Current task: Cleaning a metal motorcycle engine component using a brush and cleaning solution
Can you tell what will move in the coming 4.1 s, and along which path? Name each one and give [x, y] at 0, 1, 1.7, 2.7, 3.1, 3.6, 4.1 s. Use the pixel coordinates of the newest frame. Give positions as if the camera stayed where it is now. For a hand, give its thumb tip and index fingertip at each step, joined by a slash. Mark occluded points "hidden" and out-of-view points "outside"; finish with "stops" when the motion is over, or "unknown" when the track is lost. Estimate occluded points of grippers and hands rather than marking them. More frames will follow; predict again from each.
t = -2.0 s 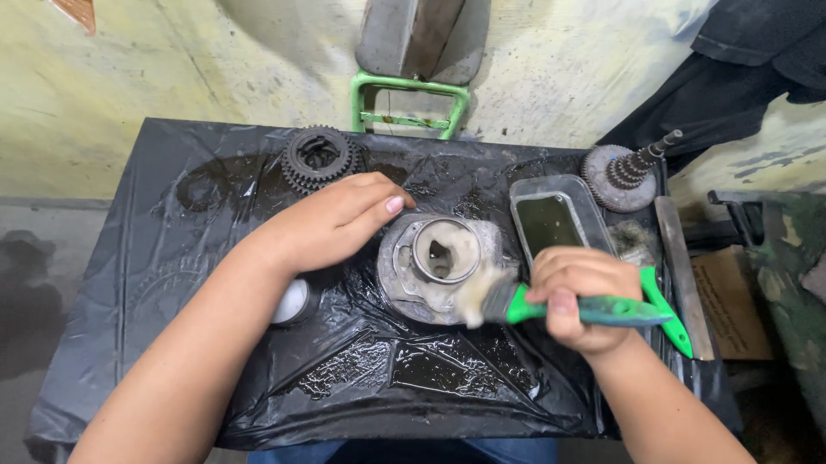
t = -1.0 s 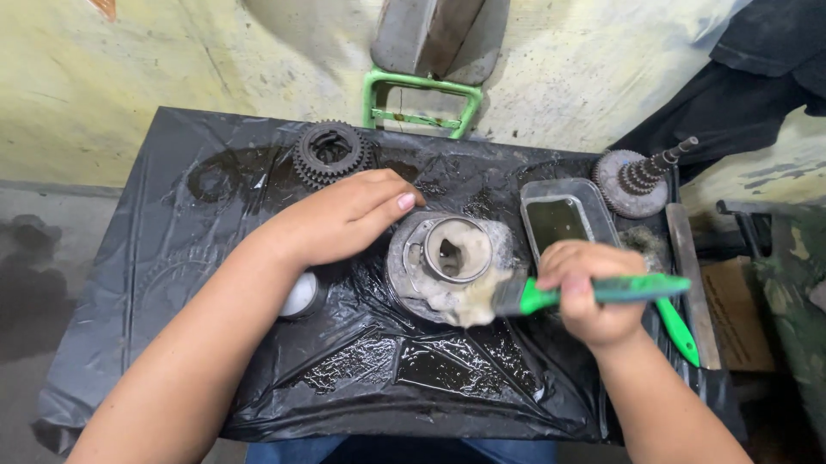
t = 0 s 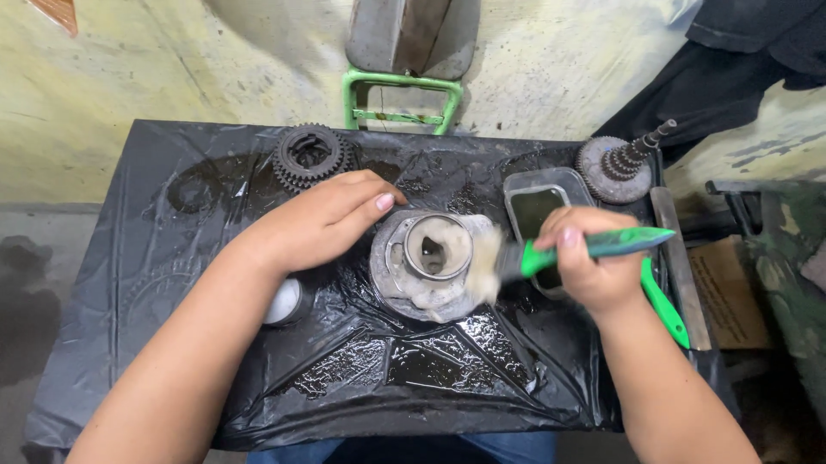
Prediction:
green and grey handled paintbrush: [561, 253] [559, 280] [554, 262] [554, 259] [551, 266] [555, 273] [550, 278]
right hand: [562, 226]/[544, 253] [549, 254]/[536, 277] [552, 240]/[542, 267] [551, 231]/[538, 265] [549, 236]/[540, 270] [548, 247]/[537, 272] [511, 280]/[513, 270]

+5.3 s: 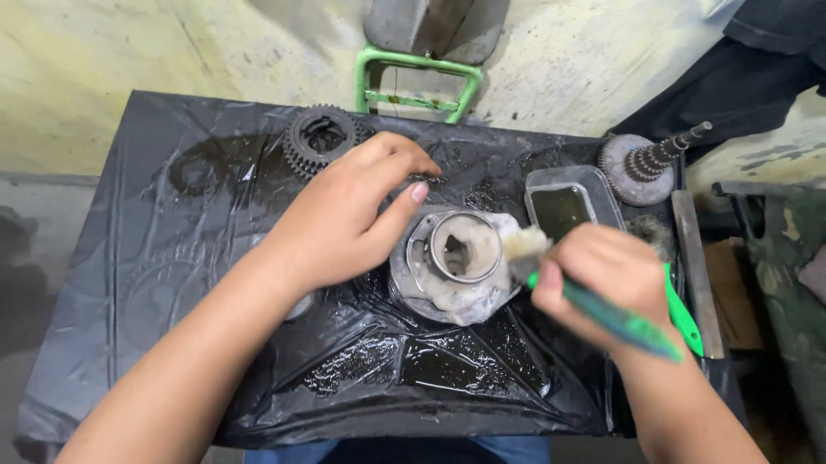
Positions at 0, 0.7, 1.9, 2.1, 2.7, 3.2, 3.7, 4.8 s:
green and grey handled paintbrush: [574, 294] [428, 338] [391, 169] [441, 149] [460, 140] [504, 150] [499, 145] [478, 144]
left hand: [422, 193]/[432, 175] [388, 162]/[406, 164] [348, 126]/[371, 143] [349, 127]/[376, 142] [353, 126]/[377, 140] [356, 129]/[382, 143] [358, 132]/[381, 144] [361, 134]/[380, 145]
right hand: [544, 262]/[559, 286] [393, 390]/[427, 339] [371, 184]/[420, 190] [413, 159]/[446, 170] [439, 149]/[459, 170] [484, 164]/[492, 185] [473, 164]/[467, 175] [450, 160]/[475, 180]

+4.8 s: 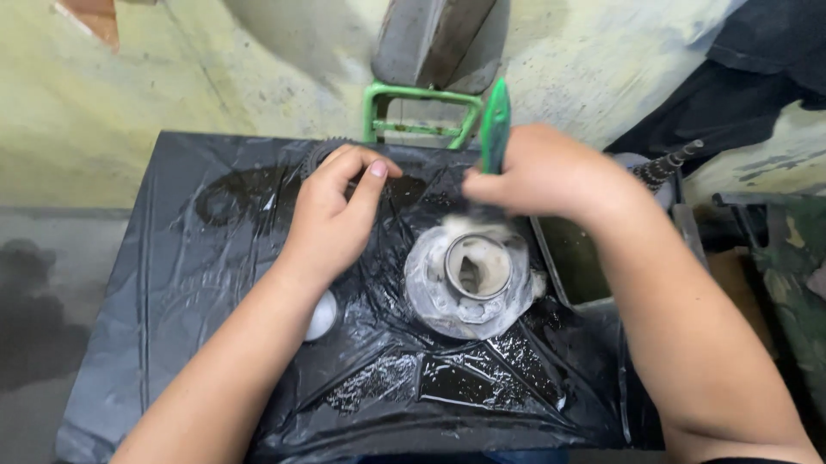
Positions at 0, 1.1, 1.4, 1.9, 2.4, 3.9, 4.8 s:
green and grey handled paintbrush: [489, 165] [545, 188] [571, 209] [599, 248] [606, 265] [602, 241] [599, 289]
right hand: [463, 181]/[486, 198] [507, 202]/[508, 216] [536, 204]/[531, 221] [567, 226]/[549, 242] [569, 231]/[567, 271] [585, 206]/[544, 225] [579, 258]/[540, 287]

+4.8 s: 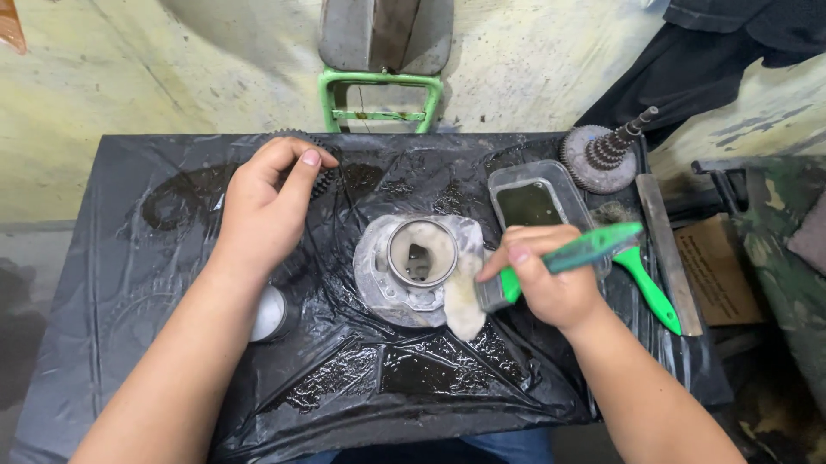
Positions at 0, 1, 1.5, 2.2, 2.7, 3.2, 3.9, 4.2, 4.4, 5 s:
green and grey handled paintbrush: [539, 268] [561, 259] [529, 301] [509, 206] [538, 161] [527, 267] [478, 193] [377, 191] [372, 183] [412, 135]
right hand: [515, 239]/[485, 271] [544, 221]/[514, 241] [496, 336]/[470, 267] [504, 162]/[471, 205] [518, 116]/[500, 164] [503, 255]/[482, 248] [421, 174]/[454, 218] [335, 189]/[398, 206] [328, 177]/[396, 197] [341, 121]/[414, 166]

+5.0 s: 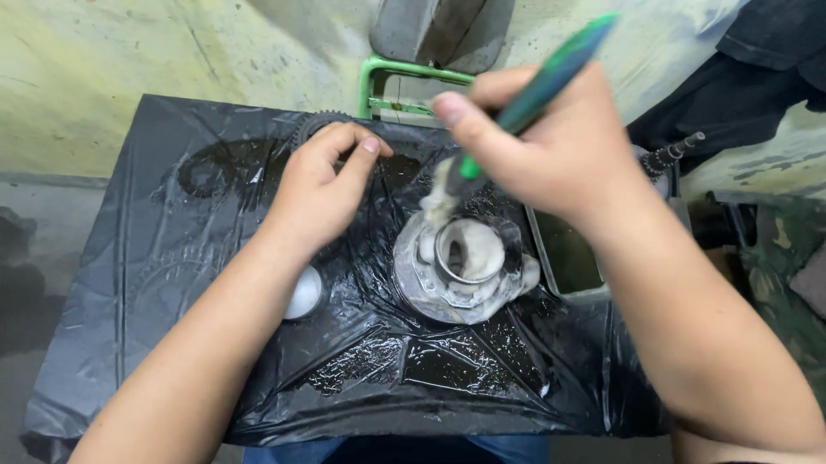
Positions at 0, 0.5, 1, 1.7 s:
green and grey handled paintbrush: [503, 129] [421, 181] [456, 171] [631, 222]
right hand: [434, 107]/[498, 161] [371, 168]/[439, 197] [405, 156]/[470, 195] [615, 180]/[579, 201]

